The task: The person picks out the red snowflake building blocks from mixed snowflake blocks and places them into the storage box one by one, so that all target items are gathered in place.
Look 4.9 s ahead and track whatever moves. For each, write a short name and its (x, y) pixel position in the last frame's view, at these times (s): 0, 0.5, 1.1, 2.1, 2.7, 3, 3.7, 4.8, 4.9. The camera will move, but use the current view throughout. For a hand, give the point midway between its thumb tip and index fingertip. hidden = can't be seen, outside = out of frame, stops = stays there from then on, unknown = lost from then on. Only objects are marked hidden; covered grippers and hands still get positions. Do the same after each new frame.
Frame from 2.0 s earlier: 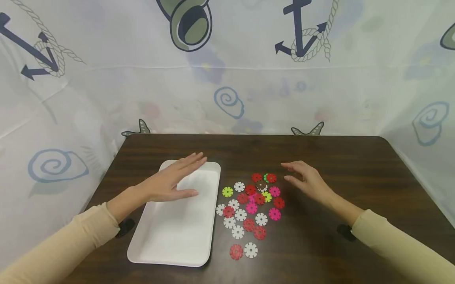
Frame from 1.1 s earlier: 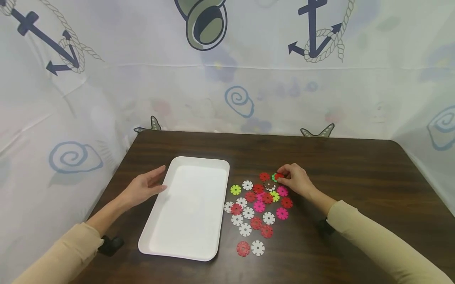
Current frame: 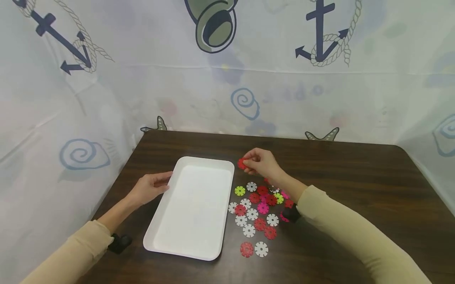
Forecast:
red snowflake block: (242, 163) (188, 162) (189, 173) stops
right hand: (238, 161) (184, 159) (185, 170) (187, 170) (211, 162) (238, 168) (284, 191) (286, 202) (286, 203)

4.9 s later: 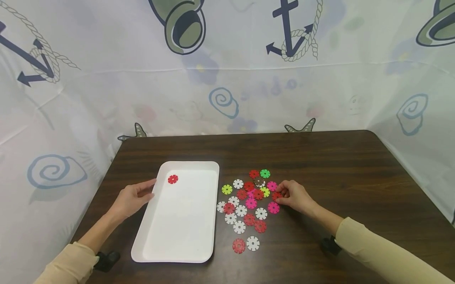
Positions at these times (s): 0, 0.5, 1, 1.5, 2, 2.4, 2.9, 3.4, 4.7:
red snowflake block: (277, 196) (278, 195) (276, 193) (231, 178) (181, 172) (171, 176) (170, 190) stops
right hand: (270, 197) (271, 196) (268, 192) (225, 178) (174, 172) (162, 179) (163, 187) (165, 187) (166, 179)

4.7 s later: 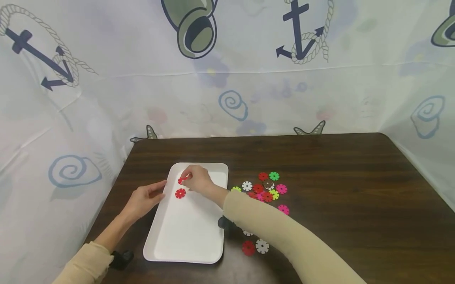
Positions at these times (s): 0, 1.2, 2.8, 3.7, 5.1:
red snowflake block: (263, 176) (263, 176) (263, 175) (265, 173) (192, 196)
right hand: (177, 180) (256, 165) (255, 175) (257, 173) (185, 195)

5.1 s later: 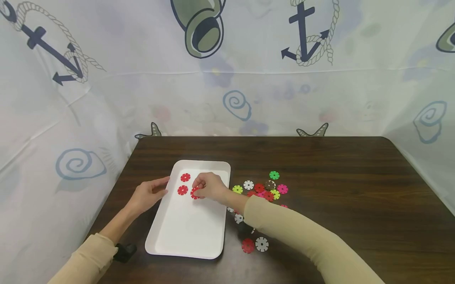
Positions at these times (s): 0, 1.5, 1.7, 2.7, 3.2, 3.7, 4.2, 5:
red snowflake block: (195, 192) (176, 203) stops
right hand: (188, 191) (169, 200) (169, 200) (186, 179) (230, 171) (252, 177) (262, 187) (262, 194)

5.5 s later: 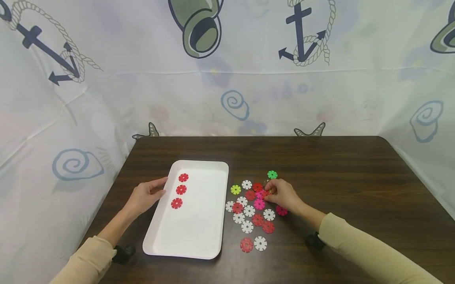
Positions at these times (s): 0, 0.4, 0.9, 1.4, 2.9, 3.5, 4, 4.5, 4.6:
red snowflake block: (267, 195) (268, 193) (268, 193) (262, 190) (172, 217) stops
right hand: (260, 194) (259, 196) (260, 196) (252, 191) (166, 215) (164, 216) (164, 216) (173, 206) (178, 202)

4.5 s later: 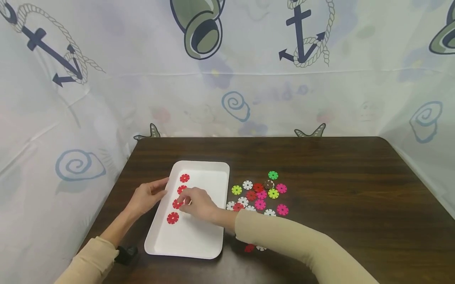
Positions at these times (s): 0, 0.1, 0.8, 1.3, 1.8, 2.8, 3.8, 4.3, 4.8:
red snowflake block: (269, 227) (269, 227) (269, 227) (269, 227) (269, 227) (268, 225) (270, 226) (271, 225) (250, 220)
right hand: (174, 206) (179, 202) (237, 186) (252, 197) (260, 214) (260, 225) (261, 227) (261, 226) (240, 219)

